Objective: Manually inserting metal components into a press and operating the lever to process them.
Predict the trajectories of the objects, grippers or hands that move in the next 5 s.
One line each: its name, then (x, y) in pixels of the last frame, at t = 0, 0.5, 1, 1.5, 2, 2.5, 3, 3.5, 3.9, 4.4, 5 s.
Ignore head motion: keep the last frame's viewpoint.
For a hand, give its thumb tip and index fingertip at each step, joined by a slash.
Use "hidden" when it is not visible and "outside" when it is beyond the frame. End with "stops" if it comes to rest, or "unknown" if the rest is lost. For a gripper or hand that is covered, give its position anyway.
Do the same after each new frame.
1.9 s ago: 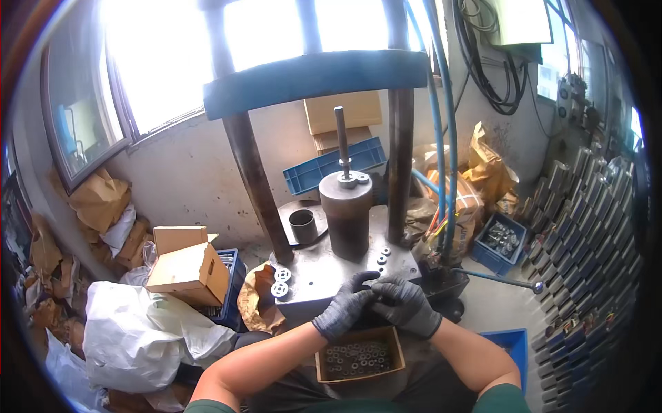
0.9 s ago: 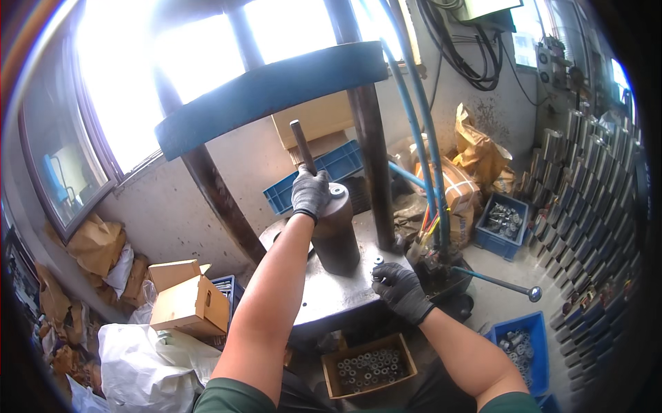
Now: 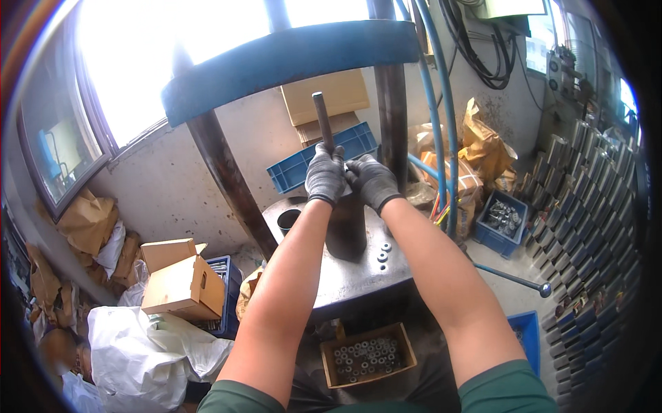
blue press lever with ball knob: (509, 276) (509, 276) (509, 276) (476, 267) (500, 249) (496, 242) (489, 287) (490, 284) (489, 282) stops
steel sleeve tube: (323, 117) (276, 142) (288, 129) (328, 100) (327, 99) (335, 95) stops
steel shaft with piston: (332, 154) (327, 155) (334, 156) (346, 148) stops
left hand: (339, 149)/(329, 149) (314, 140)/(315, 145) (324, 136)/(325, 142) (349, 126)/(343, 131) (348, 124)/(341, 130) (350, 120)/(342, 126) (349, 123)/(342, 128) stops
right hand: (347, 172)/(348, 168) (348, 170)/(351, 157) (350, 173)/(352, 163) (480, 272)/(483, 264) (522, 209)/(522, 196) (508, 195)/(512, 181) (505, 336)/(508, 332) (511, 326)/(506, 320) (510, 327)/(508, 318) (511, 326)/(508, 317) (512, 319)/(510, 307)

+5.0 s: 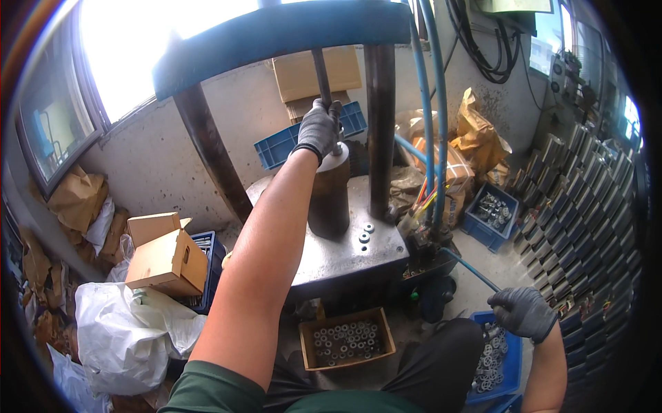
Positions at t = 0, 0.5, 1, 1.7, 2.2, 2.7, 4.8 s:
blue press lever with ball knob: (471, 269) (479, 232) (475, 221) (467, 259) (492, 262) stops
steel sleeve tube: (322, 75) (323, 76) (326, 81) (340, 249) (336, 254) (332, 256) (329, 254)
steel shaft with piston: (335, 126) (335, 126) (335, 128) (366, 287) (366, 311) (353, 302) hidden
left hand: (339, 102)/(331, 108) (338, 104)/(332, 110) (338, 111)/(335, 111) (356, 266)/(363, 273) (362, 282)/(369, 298) (364, 317)/(369, 307) (351, 342)/(352, 329)
right hand: (495, 313)/(493, 301) (503, 177)/(504, 175) (496, 156)/(498, 158) (483, 279)/(480, 272) (399, 316)/(395, 309) (384, 299)/(361, 306) (481, 311)/(482, 303)

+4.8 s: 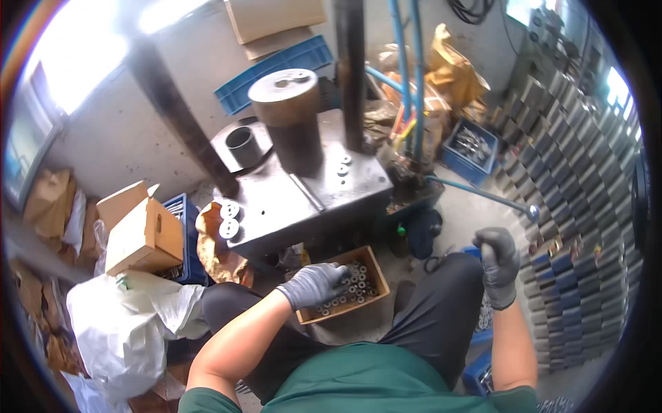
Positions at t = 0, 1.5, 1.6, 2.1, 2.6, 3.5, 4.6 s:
steel shaft: hidden (255, 335) (255, 335) (254, 333) (254, 327) (189, 249) (320, 193)
small metal washer: (342, 169) hidden hidden hidden hidden (369, 178) (337, 164)
left hand: (344, 287)/(342, 273) (250, 366)/(250, 365) (270, 382)/(270, 383) (278, 347)/(272, 344) (274, 334)/(274, 332) (186, 255)/(189, 248) (310, 222)/(307, 210)
right hand: (480, 242)/(480, 234) (387, 161)/(381, 148) (389, 159)/(384, 148) (389, 162)/(387, 152) (382, 172)/(382, 162) (364, 187)/(363, 174) (334, 166)/(334, 153)

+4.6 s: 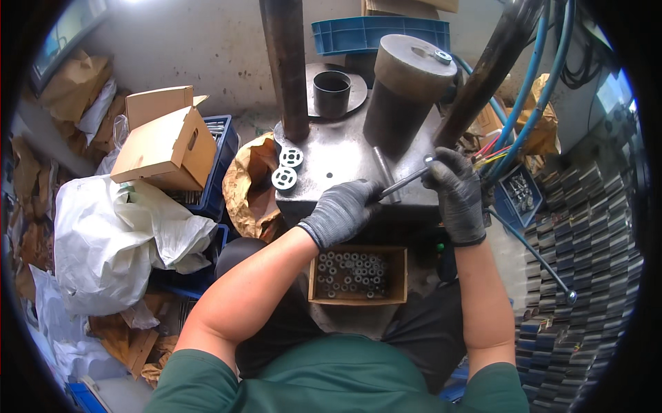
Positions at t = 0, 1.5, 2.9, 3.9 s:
steel shaft: (403, 183) (360, 144) (299, 139) (411, 195)
perforated metal disc: (283, 178) (283, 178) (298, 172) (411, 246)
small metal washer: (429, 160) (362, 118) (301, 113) hidden
left hand: (376, 206)/(377, 192) (286, 137)/(284, 132) (293, 150)/(291, 158) (415, 241)/(426, 226)
right hand: (436, 164)/(436, 150) (342, 142)/(343, 142) (280, 145)/(282, 145) (419, 209)/(413, 194)

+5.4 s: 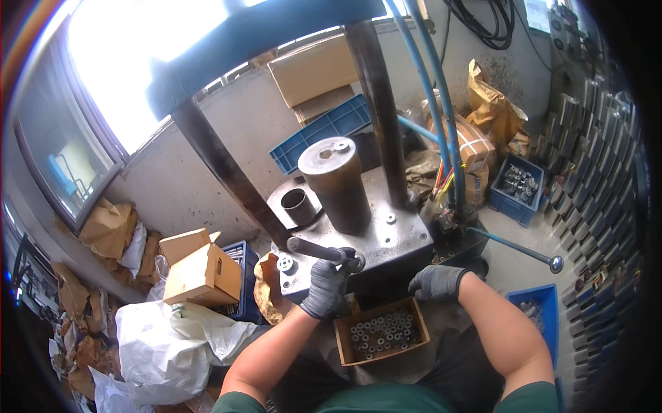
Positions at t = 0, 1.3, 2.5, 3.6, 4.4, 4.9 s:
blue press lever with ball knob: (515, 246) (515, 246) (497, 257) (507, 218) (499, 256) (497, 251)
steel sleeve tube: (313, 250) (300, 89) (310, 83) (313, 89) stops
steel shaft: (345, 259) (317, 131) (325, 125) (327, 130) stops
perforated metal disc: (356, 262) (325, 148) hidden hidden (329, 153) (330, 151)
left hand: (354, 261)/(352, 253) (327, 134)/(323, 132) (331, 128)/(329, 128) (331, 122)/(317, 123) (320, 118)/(326, 120) (320, 121)/(327, 123)
right hand: (418, 295)/(412, 291) (434, 294)/(432, 280) (515, 310)/(522, 306) (537, 164)/(532, 154) (521, 311)/(522, 304) (524, 301)/(521, 292)

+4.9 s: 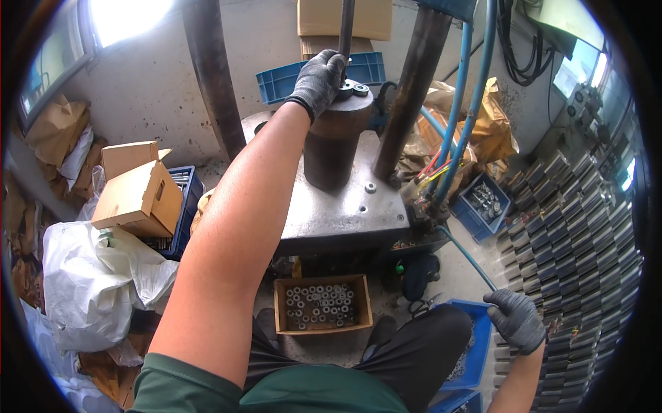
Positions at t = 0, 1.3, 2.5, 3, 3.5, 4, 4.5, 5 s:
blue press lever with ball knob: (469, 258) (470, 261) (468, 260) (491, 208) (489, 204) (488, 207) (507, 262) (507, 262)
small metal washer: (370, 187) (370, 187) (370, 187) (370, 187) (370, 187) (368, 191) (368, 243) (375, 248)
left hand: (341, 56)/(345, 63) (337, 58)/(346, 65) (338, 57)/(346, 66) (339, 59)/(346, 60) (332, 63)/(330, 47) (375, 217)/(372, 195) (365, 248)/(376, 228) (365, 217)/(365, 193)
right hand: (489, 314)/(487, 305) (491, 312)/(487, 301) (492, 317)/(485, 308) (539, 143)/(539, 137) (522, 134)/(524, 134) (529, 147)/(527, 136) (506, 248)/(504, 235) (378, 259)/(383, 241)

